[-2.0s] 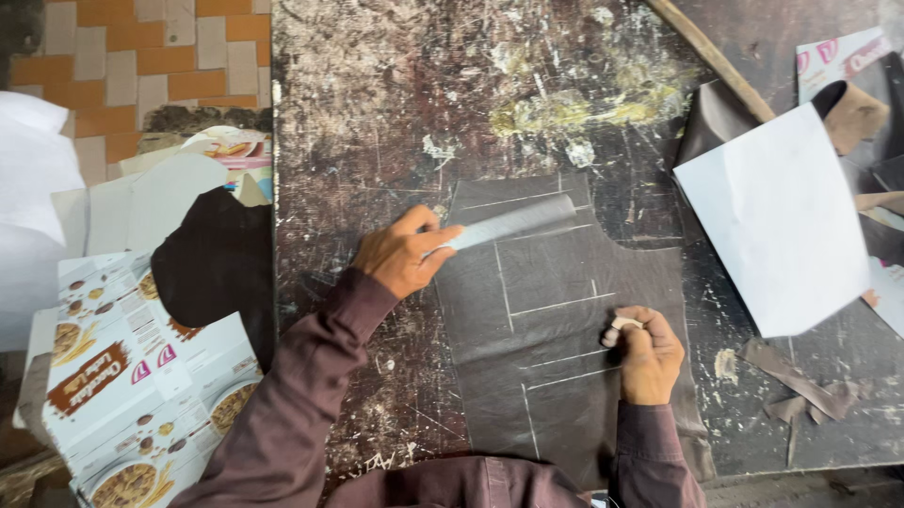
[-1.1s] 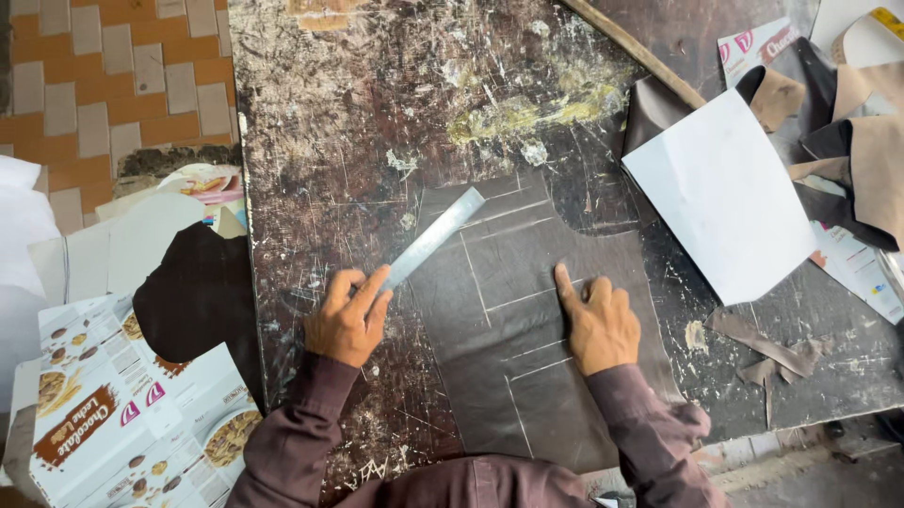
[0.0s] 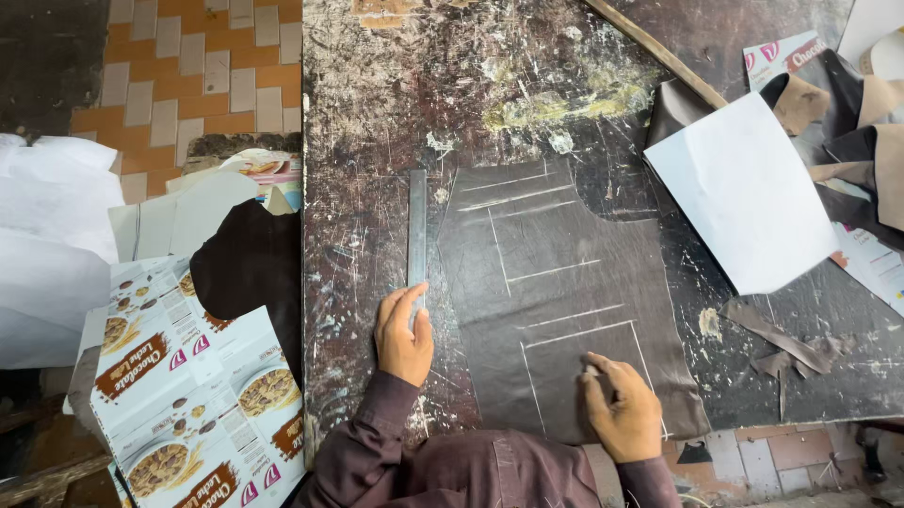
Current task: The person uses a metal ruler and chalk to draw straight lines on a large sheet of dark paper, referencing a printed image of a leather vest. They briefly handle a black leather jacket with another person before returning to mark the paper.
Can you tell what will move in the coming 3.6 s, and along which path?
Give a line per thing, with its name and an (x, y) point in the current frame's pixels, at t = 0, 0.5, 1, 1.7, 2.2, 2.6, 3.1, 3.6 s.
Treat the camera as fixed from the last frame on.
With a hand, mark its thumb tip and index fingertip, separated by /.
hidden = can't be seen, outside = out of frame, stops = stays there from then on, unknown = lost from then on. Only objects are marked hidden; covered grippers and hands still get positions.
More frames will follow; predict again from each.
metal ruler: (417, 250) (439, 292) (462, 302) stops
white sheet printed with vest pictures: (742, 192) (742, 192) (756, 162) (709, 299) (782, 273) (789, 282) (792, 292) (792, 298)
left hand: (421, 311)/(421, 286) (447, 368)/(439, 336) (615, 381)/(605, 356) (690, 311)/(701, 275) (779, 388)/(732, 321) (748, 400)/(734, 355) (753, 413)/(739, 367) (755, 418)/(741, 373)
right hand: (588, 377)/(591, 353) (804, 291)/(793, 292) (840, 253)/(842, 249) (813, 346)/(790, 340) (838, 342)/(839, 308) (851, 356)/(851, 322) (857, 370)/(852, 342) (858, 375)/(855, 347)

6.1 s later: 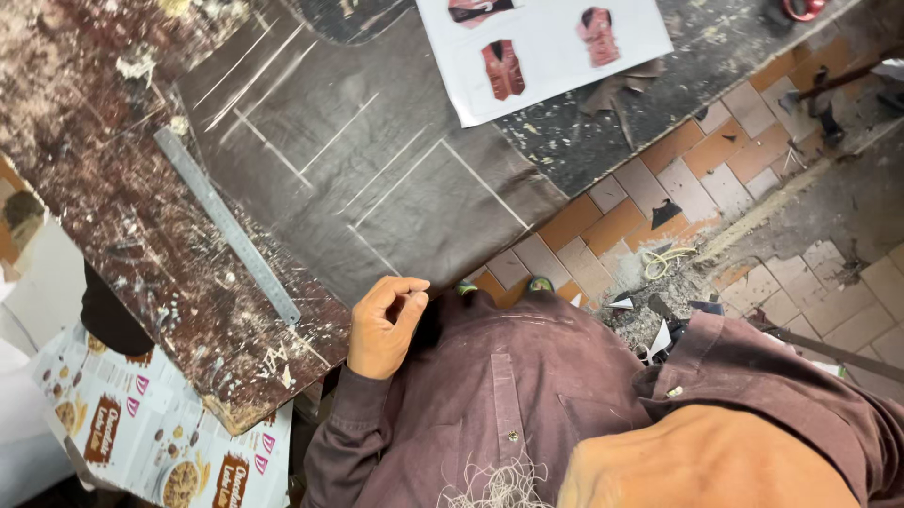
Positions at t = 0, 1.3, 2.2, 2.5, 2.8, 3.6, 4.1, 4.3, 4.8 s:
metal ruler: (226, 223) (226, 223) (226, 223) (226, 223) (206, 218) (291, 227) (280, 223) stops
dark leather vest panel with chalk lines: (374, 169) (374, 165) (306, 106) stops
left hand: (421, 295)/(422, 285) (206, 71)/(170, 43) (151, 134)/(100, 128) (207, 214)/(150, 209) (239, 225)/(204, 237) (316, 234)/(264, 211) (329, 246)/(251, 178) (328, 242)/(249, 172) (330, 240)/(252, 168)
right hand: outside (608, 182)/(608, 178) (574, 205)/(576, 212) (582, 192)/(599, 181) (568, 148)/(582, 127) (433, 249)/(421, 232) (375, 293)/(362, 264) stops

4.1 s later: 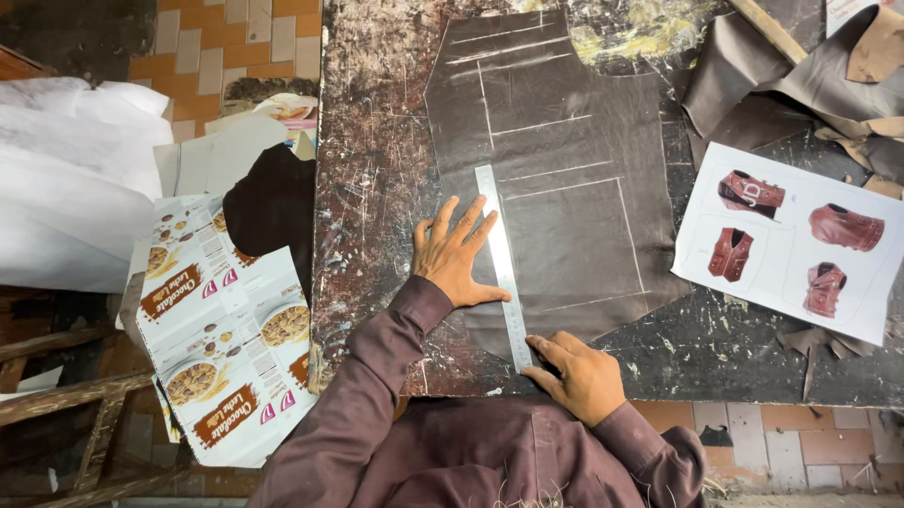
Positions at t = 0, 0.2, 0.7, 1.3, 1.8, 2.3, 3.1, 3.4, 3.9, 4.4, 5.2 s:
metal ruler: (503, 268) (504, 269) (505, 265) (506, 264) (505, 264) (505, 267) (499, 240) (498, 238) (504, 243) (505, 236) (506, 225)
piece of tailor's chalk: hidden hidden hidden hidden hidden (545, 326) (503, 305) (503, 306) (505, 257) (483, 189) (489, 206)
left hand: (507, 302)/(491, 214) (508, 298)/(492, 208) (508, 296)/(494, 205) (509, 296)/(495, 205) (508, 293)/(494, 204) (495, 228)/(490, 204) (484, 201)/(496, 185) (486, 200)/(497, 185) (494, 171)/(506, 167) (504, 161)/(514, 153) (506, 163)/(515, 156)
right hand: (527, 370)/(530, 337) (526, 375)/(529, 333) (526, 373)/(529, 330) (529, 372)/(529, 329) (539, 369)/(534, 327) (548, 332)/(550, 311) (500, 306)/(510, 302) (499, 307)/(509, 302) (506, 260)/(520, 249) (481, 190)/(492, 183) (489, 212)/(497, 195)

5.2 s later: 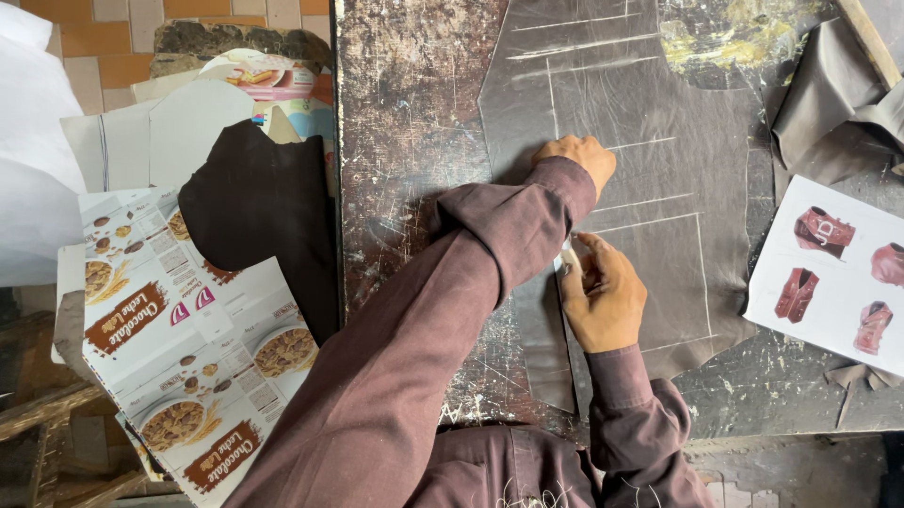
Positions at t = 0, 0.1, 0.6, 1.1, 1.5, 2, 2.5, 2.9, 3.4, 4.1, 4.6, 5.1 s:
metal ruler: (566, 260) (567, 260) (567, 262) (567, 265) (567, 288) (577, 323) (623, 417) (662, 392) (668, 376) (661, 368) (653, 370) (653, 370)
piece of tailor's chalk: (572, 258) (577, 252) hidden hidden hidden (657, 432) hidden hidden hidden hidden hidden hidden
left hand: (572, 189)/(580, 179) (572, 189)/(580, 179) (572, 190)/(580, 181) (575, 186)/(583, 178) (579, 179)/(585, 176) (576, 311)/(590, 317) (611, 430)/(606, 416) (662, 400)/(654, 386) (602, 401)/(593, 379) (599, 392)/(595, 378) stops
right hand: (572, 266)/(582, 245) (574, 260)/(582, 235) (561, 245)/(576, 226) (558, 292)/(569, 273) (577, 386)/(587, 367) (664, 438)/(669, 416) (700, 424)/(691, 404) (745, 378)/(742, 361) (763, 368)/(768, 344) (753, 362)/(759, 339) (743, 360)/(749, 338) (748, 361)/(750, 338)

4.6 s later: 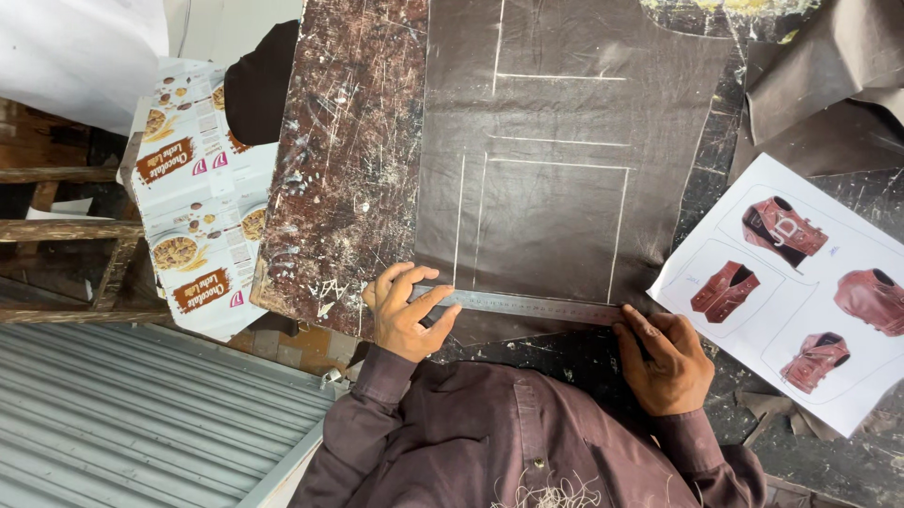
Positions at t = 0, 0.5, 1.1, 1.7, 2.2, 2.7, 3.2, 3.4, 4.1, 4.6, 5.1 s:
metal ruler: (517, 305) (518, 305) (512, 305) (502, 303) (426, 294) (509, 305) (495, 302) (481, 300) (498, 306) (523, 311) (559, 283)
piece of tailor's chalk: hidden hidden hidden (487, 297) (533, 292) (579, 288) hidden hidden hidden hidden hidden
left hand: (456, 309)/(449, 292) (457, 309)/(452, 293) (458, 311)/(462, 296) (493, 348)/(488, 304) (496, 356)/(491, 315) (500, 351)/(496, 305) (500, 357)/(494, 306) (499, 357)/(493, 307) (495, 363)/(490, 311) (470, 317)/(469, 296) (539, 241)/(537, 239)
right hand: (618, 329)/(628, 305) (621, 330)/(628, 305) (616, 331)/(626, 307) (492, 302)/(486, 287) (455, 303)/(443, 289) (586, 295)/(562, 279) (482, 213)/(488, 182) (482, 223)/(483, 190) (501, 286)/(460, 239) (587, 331)/(601, 307) (596, 366)/(599, 359)

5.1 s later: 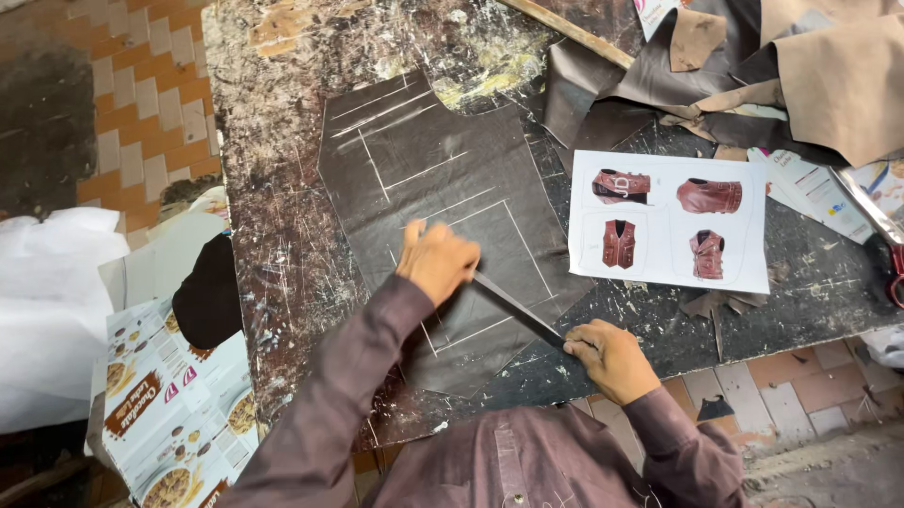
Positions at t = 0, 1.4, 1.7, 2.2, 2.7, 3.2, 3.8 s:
metal ruler: (503, 296) (529, 258) (530, 255) (524, 261) (489, 201) (503, 224) (520, 253)
left hand: (470, 274)/(468, 273) (511, 236)/(495, 193) (513, 237)/(496, 192) (497, 190)/(500, 183) (483, 172)/(492, 166) (510, 145)/(506, 154) (489, 180)/(500, 165)
right hand: (568, 343)/(569, 338) (561, 336)/(572, 314) (560, 336)/(571, 312) (549, 295)/(546, 282) (487, 201)/(487, 191) (478, 202)/(479, 193) (555, 319)/(564, 303)

